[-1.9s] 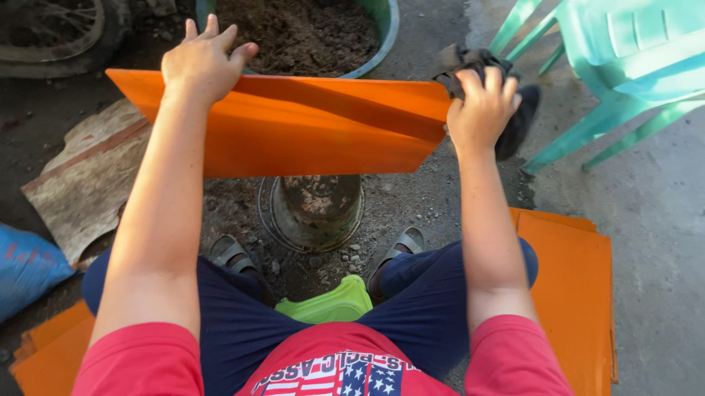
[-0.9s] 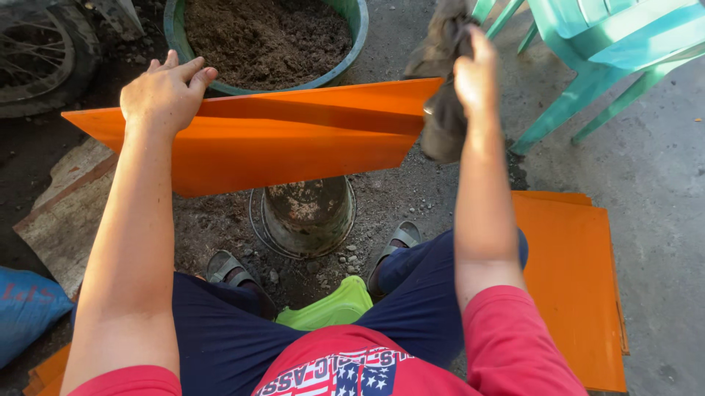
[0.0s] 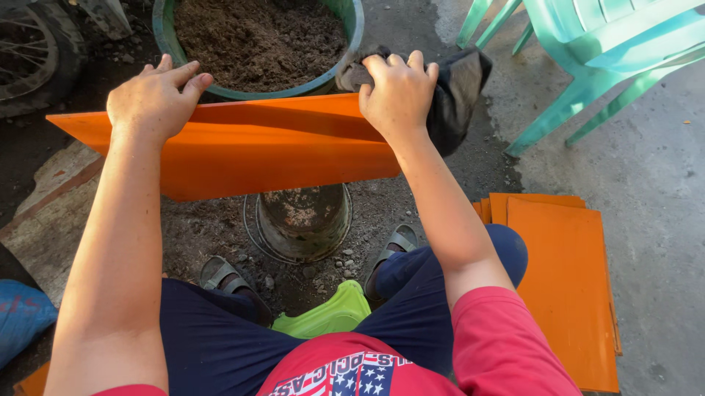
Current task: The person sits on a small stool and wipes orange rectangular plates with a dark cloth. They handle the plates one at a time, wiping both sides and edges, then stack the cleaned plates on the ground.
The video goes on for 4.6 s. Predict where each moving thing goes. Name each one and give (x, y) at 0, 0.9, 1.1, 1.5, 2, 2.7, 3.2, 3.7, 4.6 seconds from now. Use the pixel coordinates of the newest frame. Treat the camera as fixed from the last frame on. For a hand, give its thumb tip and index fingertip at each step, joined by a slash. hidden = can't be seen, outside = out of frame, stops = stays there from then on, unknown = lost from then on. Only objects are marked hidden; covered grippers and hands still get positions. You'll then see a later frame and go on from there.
orange rectangular plate: (264, 148) (252, 134) (257, 131) (273, 153) (297, 154) (312, 198) (285, 175) (296, 177) (300, 187)
dark cloth: (446, 93) (400, 43) (388, 102) (397, 197) (430, 186) (409, 192) (429, 204) (315, 174) (457, 174)
left hand: (206, 76)/(194, 60) (170, 83)/(160, 117) (169, 93)/(160, 128) (207, 100)/(195, 129) (88, 88)/(62, 70) (160, 247)/(158, 239) (201, 242)/(186, 224) (205, 227)/(204, 227) (206, 240)/(206, 243)
right hand: (373, 80)/(374, 59) (434, 25)/(444, 2) (410, 40)/(401, 36) (405, 158)/(401, 158) (433, 153)/(430, 139) (426, 153)/(427, 144) (438, 182)/(436, 163) (319, 164)/(302, 146) (463, 151)/(463, 143)

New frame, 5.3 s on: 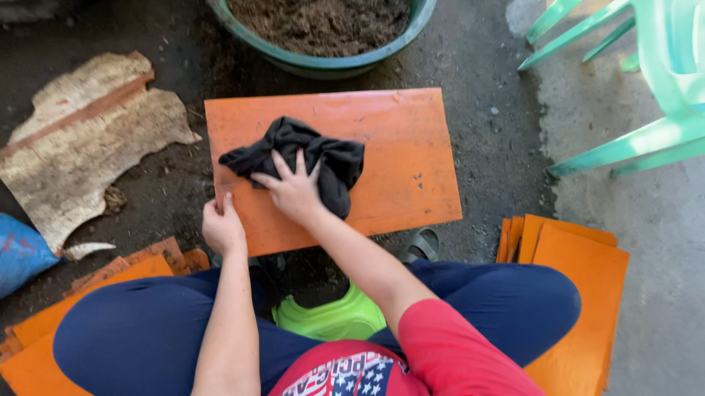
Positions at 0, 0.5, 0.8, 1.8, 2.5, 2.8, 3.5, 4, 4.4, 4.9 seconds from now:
orange rectangular plate: (336, 167) (324, 173) (348, 173) (356, 164) (349, 168) (349, 168) (360, 169) (368, 170) (358, 168) (320, 169)
dark cloth: (303, 160) (443, 118) (488, 151) (300, 129) (412, 160) (302, 185) (294, 111) (367, 110) (328, 171) (463, 185)
left hand: (227, 195)/(222, 203) (228, 201)/(223, 210) (242, 187)/(233, 195) (222, 211)/(246, 192) (216, 201)/(220, 200) (259, 207)/(247, 201) (263, 226)/(251, 222) (268, 229)/(259, 228) (253, 182)/(254, 186) (211, 210)/(218, 211)
right hand: (271, 188)/(253, 174) (415, 106)/(413, 95) (496, 134)/(492, 123) (282, 128)/(254, 110) (412, 157)/(394, 142) (300, 208)/(277, 203) (262, 139)/(248, 137) (334, 96)/(319, 81) (309, 173)/(293, 153) (466, 184)/(460, 166)

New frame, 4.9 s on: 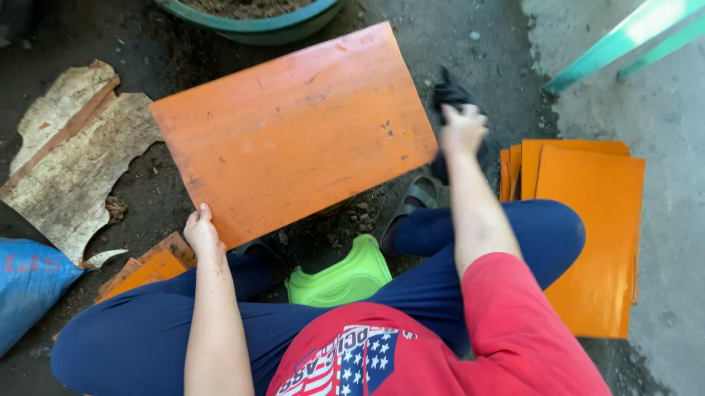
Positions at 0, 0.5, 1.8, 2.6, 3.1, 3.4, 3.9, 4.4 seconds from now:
orange rectangular plate: (295, 134) (307, 125) (308, 117) (308, 117) (308, 120) (305, 129) (301, 131) (303, 141)
dark cloth: (449, 121) (286, 148) (76, 134) (357, 65) (261, 123) (294, 174) (301, 119) (368, 50)
left hand: (203, 198)/(210, 197) (210, 189)/(213, 185) (27, 135)/(85, 103) (181, 165)/(175, 161) (204, 182)/(212, 181) (204, 203)/(209, 205) stops
right hand: (453, 119)/(443, 101) (258, 185)/(246, 174) (81, 131)/(37, 118) (366, 35)/(352, 2) (240, 149)/(239, 131) (302, 193)/(293, 183) (285, 147)/(289, 137) (355, 52)/(355, 40)

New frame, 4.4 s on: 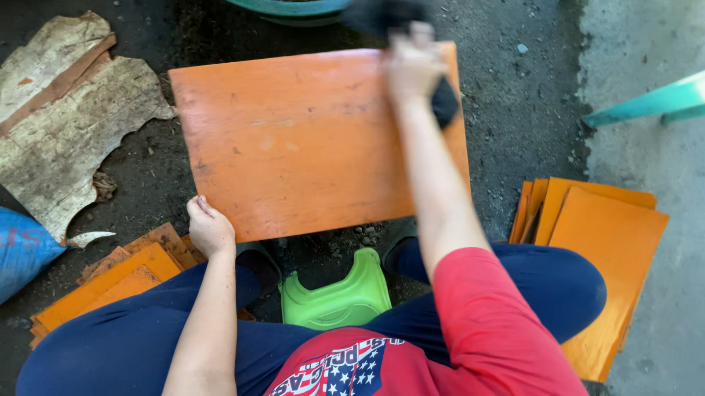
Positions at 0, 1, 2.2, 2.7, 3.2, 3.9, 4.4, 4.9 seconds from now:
orange rectangular plate: (319, 143) (328, 98) (322, 102) (314, 99) (322, 82) (342, 120) (354, 161) (336, 149)
dark cloth: (408, 49) (613, 24) (238, 24) outside (471, 93) (495, 149) (483, 178) (479, 113)
left hand: (202, 198)/(202, 198) (188, 149)/(186, 147) (64, 43)/(91, 72) (32, 53)/(62, 86) (31, 41)/(58, 64) (79, 126)/(102, 132) (148, 247)/(114, 212) (196, 228)/(197, 193)
right hand: (392, 49)/(395, 35) (634, 41)/outside (199, 81)/(179, 66) (358, 18)/outside (523, 16)/(513, 31) (516, 120)/(524, 82) (507, 123)/(498, 113) (484, 134)/(471, 121)

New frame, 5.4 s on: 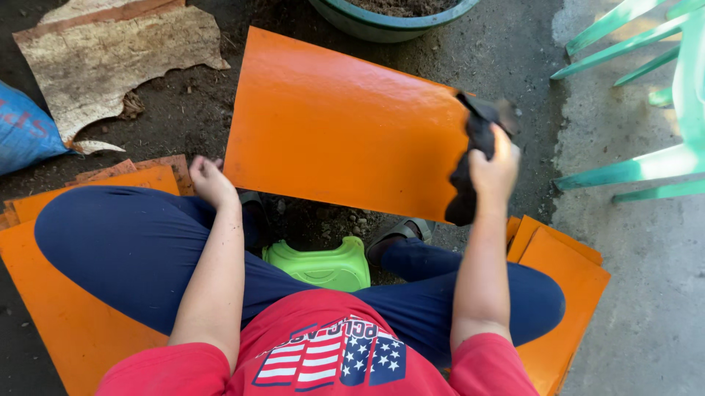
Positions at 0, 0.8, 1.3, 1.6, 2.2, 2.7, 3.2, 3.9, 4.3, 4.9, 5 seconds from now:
orange rectangular plate: (350, 130) (338, 141) (357, 137) (350, 136) (352, 135) (581, 130) (644, 345) (508, 292) stops
dark cloth: (476, 154) (456, 112) (279, 153) (440, 161) (455, 183) (613, 270) outside (558, 348) (476, 246) (357, 99) (359, 102)
orange rectangular plate: (83, 314) (83, 314) (83, 314) (83, 314) (83, 314) (83, 314) (83, 314) (83, 314) (83, 314) (93, 306) (97, 302)
left hand: (200, 153)/(199, 147) (231, 171)/(241, 176) (228, 166)/(239, 167) (232, 160)/(240, 165) (232, 128)/(241, 136) (385, 29)/(400, 36) (638, 217)/(637, 185) unknown
right hand: (479, 152)/(495, 127) (442, 120)/(452, 103) (250, 167)/(248, 154) (429, 179)/(432, 161) (472, 154)/(465, 151) (656, 295)/(644, 276) outside (585, 346)/(603, 348) unknown

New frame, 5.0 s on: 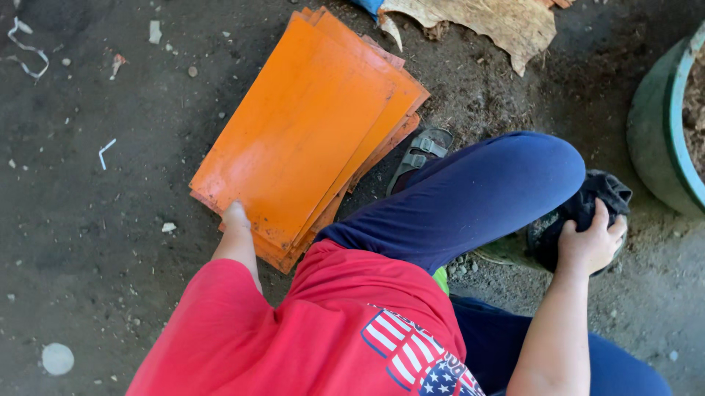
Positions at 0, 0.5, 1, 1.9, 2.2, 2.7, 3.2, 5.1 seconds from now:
dark cloth: (584, 215) (597, 223) (598, 226) (573, 208) (601, 218) (643, 322) (616, 359) (655, 268)
orange rectangular plate: (292, 130) (300, 135) (296, 140) (309, 57) outside outside (553, 187) (535, 210)
left hand: (239, 185)/(237, 193) (220, 174)/(199, 164) (218, 192)/(198, 181) (260, 109)/(259, 85) outside outside (523, 144)/(531, 140) (519, 135)/(508, 124)
right hand: (574, 225)/(598, 204) (568, 238)/(589, 223) (565, 233)/(588, 224) (550, 225)/(578, 204) (588, 230)/(630, 222) (647, 328)/(695, 347) (616, 367)/(657, 387) (623, 263)/(647, 248)

